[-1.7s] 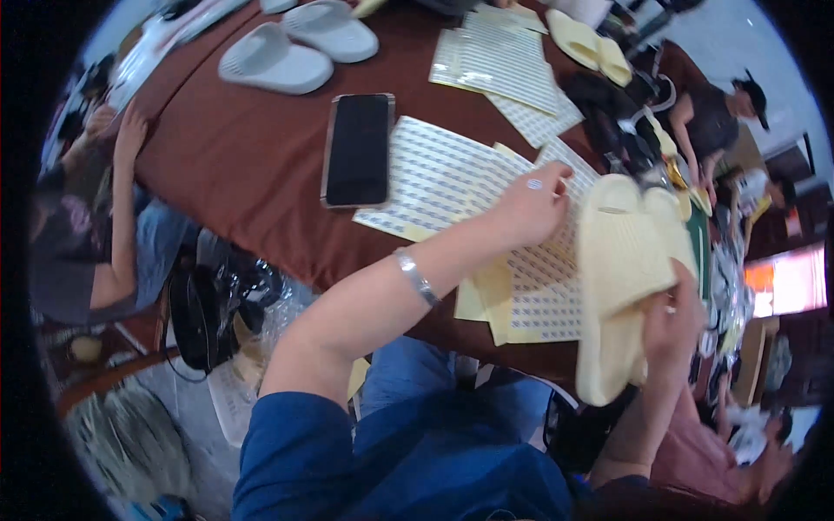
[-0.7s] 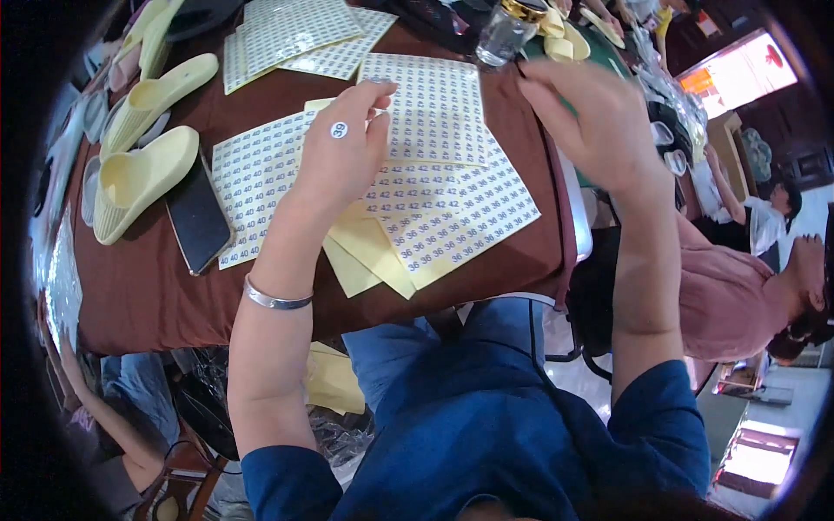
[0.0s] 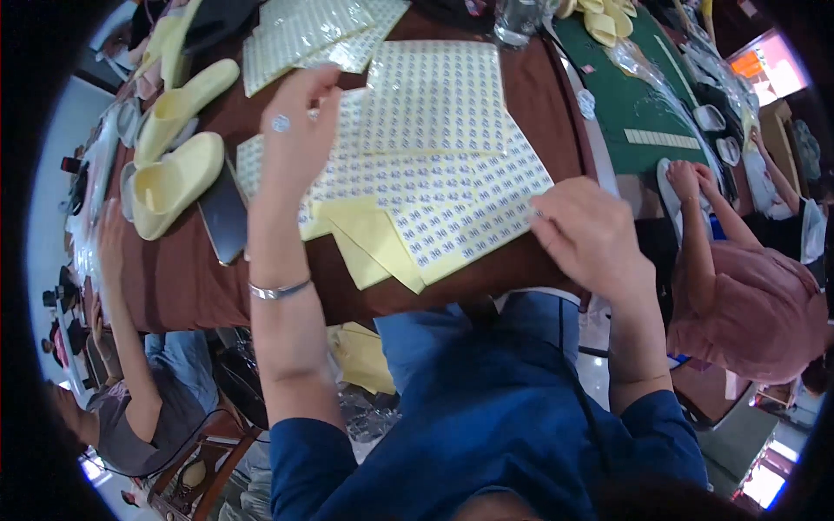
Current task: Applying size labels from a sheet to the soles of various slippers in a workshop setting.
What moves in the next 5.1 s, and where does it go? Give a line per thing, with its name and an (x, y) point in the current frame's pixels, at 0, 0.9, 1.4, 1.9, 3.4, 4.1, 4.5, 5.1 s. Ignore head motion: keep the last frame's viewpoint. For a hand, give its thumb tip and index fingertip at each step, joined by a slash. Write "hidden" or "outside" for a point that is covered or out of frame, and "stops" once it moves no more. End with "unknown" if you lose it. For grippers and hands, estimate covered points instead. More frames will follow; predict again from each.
partly used size 42 sticker sheet: (391, 176) (424, 185) (383, 171) (364, 142) (425, 212) (456, 220) stops
nearly empty yellow sticker sheet: (375, 234) (375, 234) (375, 234) (375, 234) (375, 234) (368, 211) (368, 213) (380, 215)
round 42 sticker: hidden (363, 57) (308, 43) (260, 36) (324, 95) (349, 102) (357, 98) (383, 102)
round 42 sticker: hidden (351, 82) (256, 51) (252, 55) (314, 98) (333, 105) (340, 100) (373, 110)
round 44 sticker: hidden hidden hidden hidden (358, 172) (367, 181) (369, 178) (386, 123)
left hand: (330, 94)/(327, 73) (362, 99)/(367, 50) (284, 77)/(270, 38) (290, 82)/(273, 47) (344, 147)/(327, 103) (346, 183)/(358, 113) (350, 183)/(370, 109) (366, 158)/(380, 108)
right hand: (540, 217)/(542, 204) (473, 213)/(466, 201) (479, 205)/(468, 189) (501, 167)/(484, 147) (438, 223)/(430, 199) (380, 193)/(383, 183) (374, 191)/(385, 185) (396, 142)/(397, 136)

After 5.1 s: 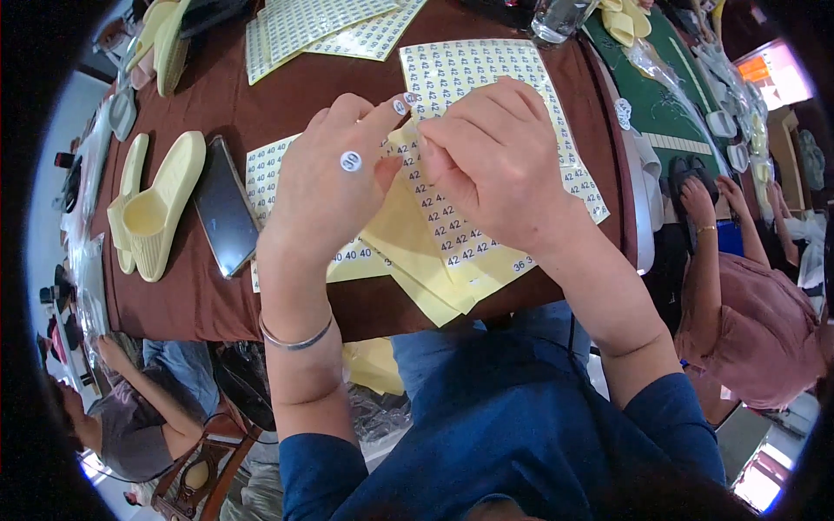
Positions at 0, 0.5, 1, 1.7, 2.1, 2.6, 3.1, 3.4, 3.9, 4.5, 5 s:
pair of gray slippers: hidden hidden (656, 184) (631, 167) (686, 169) (570, 162) (536, 187) (525, 182) (505, 180) (522, 186) (527, 194)
nearly empty yellow sticker sheet: (407, 228) (418, 243) (401, 228) stops
round 42 sticker: (412, 98) (434, 85) (376, 84) (358, 83) (386, 72) (380, 41) (465, 86) (550, 204) (568, 211) (617, 216) (606, 246)
round 42 sticker: (400, 107) (428, 100) (361, 91) (340, 90) (365, 85) (354, 59) (435, 98) (526, 213) (534, 220) (514, 198) (496, 173)
round 44 sticker: (417, 124) (412, 122) (330, 108) (306, 115) (334, 108) (323, 87) (388, 116) (487, 222) (498, 230) (471, 211) (448, 191)
left hand: (390, 160)/(408, 105) (410, 145)/(432, 94) (371, 138)/(379, 86) (350, 125)/(362, 84) (371, 119)/(387, 76) (369, 101)/(382, 49) (433, 131)/(461, 94) (497, 214)/(557, 196) (486, 224)/(550, 200) (481, 206)/(545, 174) (481, 194)/(530, 157)
right hand: (432, 148)/(434, 140) (435, 151)/(428, 134) (707, 142)/(708, 144) (620, 166)/(628, 170) (700, 176)/(704, 187) (608, 170)/(623, 170) (696, 154)/(692, 140) (687, 162)/(689, 151) (585, 209)/(579, 187) (633, 227)/(636, 216) (619, 261)/(618, 251)

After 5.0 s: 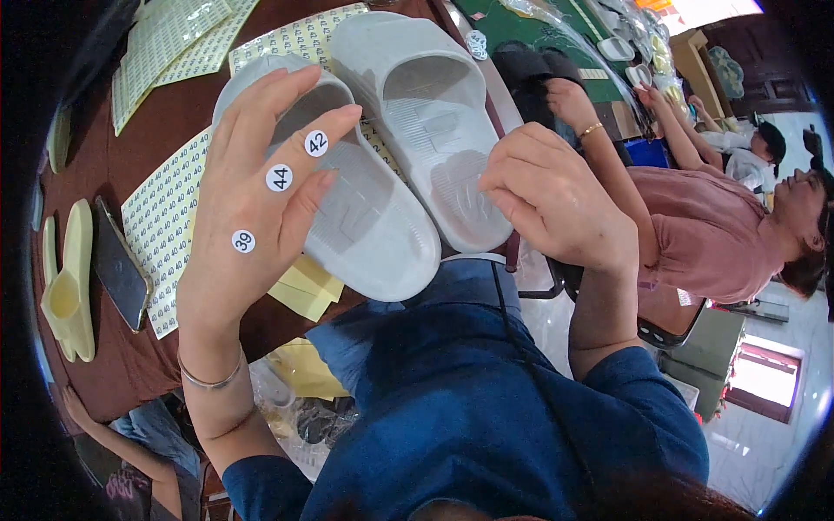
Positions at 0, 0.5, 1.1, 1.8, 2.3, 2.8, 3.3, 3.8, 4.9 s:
pair of gray slippers: (384, 156) (384, 156) (386, 157) (401, 122) (174, 58) (90, 128) stops
pair of black slippers: (534, 72) (534, 72) (534, 72) (534, 72) (534, 72) (534, 72) (495, 99) (517, 92) (378, 156)
round 42 sticker: (315, 143) (314, 142) (309, 142) (259, 44) (236, 64) (217, 84) (154, 126) (199, 111) (315, 158)
round 44 sticker: (279, 178) (276, 178) (273, 176) (244, 78) (215, 97) (191, 117) (138, 155) (178, 140) (273, 190)
left hand: (309, 171)/(345, 114) (310, 173)/(340, 116) (314, 173)/(338, 114) (263, 95)/(256, 54) (168, 87)/(183, 73) (250, 108)/(251, 82) (193, 135)/(194, 117) (224, 130)/(232, 99) (324, 183)/(340, 115)
right hand: (497, 196)/(492, 186) (490, 195)/(485, 185) (501, 198)/(489, 181) (380, 149)/(355, 102) unknown

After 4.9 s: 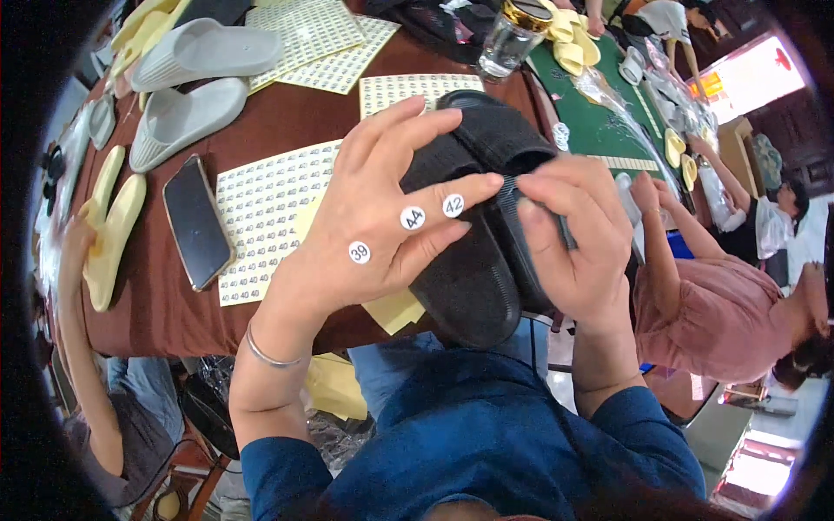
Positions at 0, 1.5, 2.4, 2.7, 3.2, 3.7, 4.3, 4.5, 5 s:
pair of black slippers: (485, 215) (472, 222) (468, 225) (471, 225) (474, 224) (478, 207) (137, 142) (86, 239) (86, 239)
round 42 sticker: (452, 204) (567, 261) (556, 260) (555, 259) (557, 257) hidden hidden hidden hidden
round 44 sticker: (412, 218) (369, 184) (362, 183) (363, 180) (365, 176) (362, 113) (383, 135) (385, 138) (343, 110)
left hand: (452, 225)/(480, 179) (416, 192)/(443, 161) (412, 191)/(437, 158) unknown
right hand: (520, 205)/(522, 185) (579, 263)/(582, 259) (567, 266)/(568, 261) (567, 265)/(567, 254) (563, 248)/(570, 230) (481, 222)/(478, 187) (87, 131)/(90, 103) unknown

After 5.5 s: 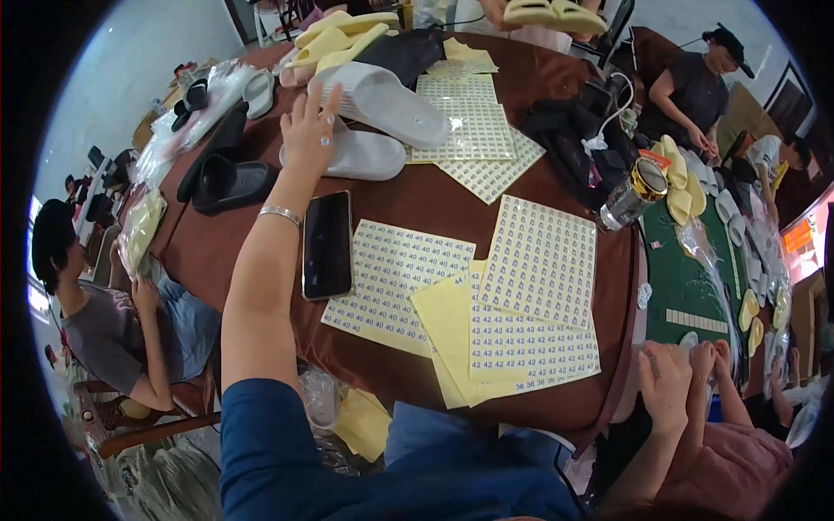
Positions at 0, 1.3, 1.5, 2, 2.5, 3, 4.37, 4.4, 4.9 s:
pair of gray slippers: (365, 126) (273, 160) stops
nearly empty yellow sticker sheet: (447, 326) (447, 326) (447, 326) (453, 324) (457, 324) (451, 295) stops
round 44 sticker: hidden (441, 262) (436, 271) (415, 248) (425, 243) (467, 214) (524, 338) (524, 336) (520, 343)
left hand: (326, 122)/(344, 83) (442, 254)/(466, 234) (441, 274)/(462, 248) (443, 286)/(447, 233) (449, 284)/(459, 237) (474, 245)/(490, 217) (507, 364)/(562, 320) (507, 363)/(562, 319) (516, 364)/(571, 321)
right hand: (645, 357)/(650, 348) (564, 319)/(573, 307) (514, 304)/(527, 297) (502, 304)/(508, 299) (525, 291)/(527, 288) (526, 303)/(530, 293) (551, 380)/(552, 364) (551, 379)/(553, 364) (553, 371)/(556, 358)

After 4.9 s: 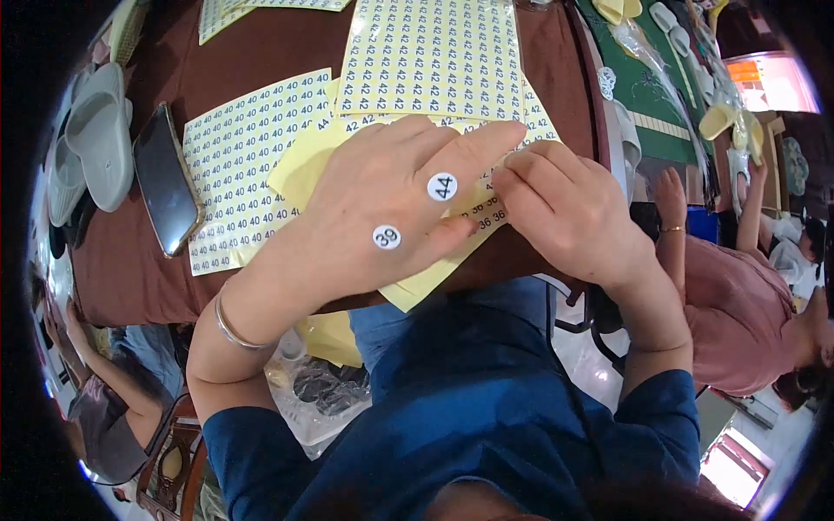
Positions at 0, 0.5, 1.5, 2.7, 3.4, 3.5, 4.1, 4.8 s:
partly used size 42 sticker sheet: (469, 169) (473, 152) (471, 133) (445, 129) (448, 128) (445, 128) (420, 125) (402, 120)
nearly empty yellow sticker sheet: (313, 169) (313, 169) (313, 169) (313, 169) (313, 169) (313, 169) (315, 156) (311, 152)
round 44 sticker: (442, 186) (417, 167) (404, 208) (331, 122) (332, 121) (333, 123) (388, 159) (401, 158)
round 42 sticker: hidden hidden hidden hidden (456, 151) (455, 152) (461, 152) (476, 105)
left hand: (449, 217)/(514, 130) (446, 185)/(499, 118) (444, 166)/(507, 119) (431, 147)/(400, 44) (432, 162)/(416, 57) (433, 162)/(419, 58) (427, 166)/(475, 73) (437, 174)/(478, 98)
right hand: (509, 211)/(507, 191) (496, 206)/(492, 180) (479, 196)/(487, 175) (467, 198)/(458, 156) (468, 193)/(475, 162) (468, 190)/(474, 164) (467, 188)/(468, 166) (500, 139)/(501, 116)

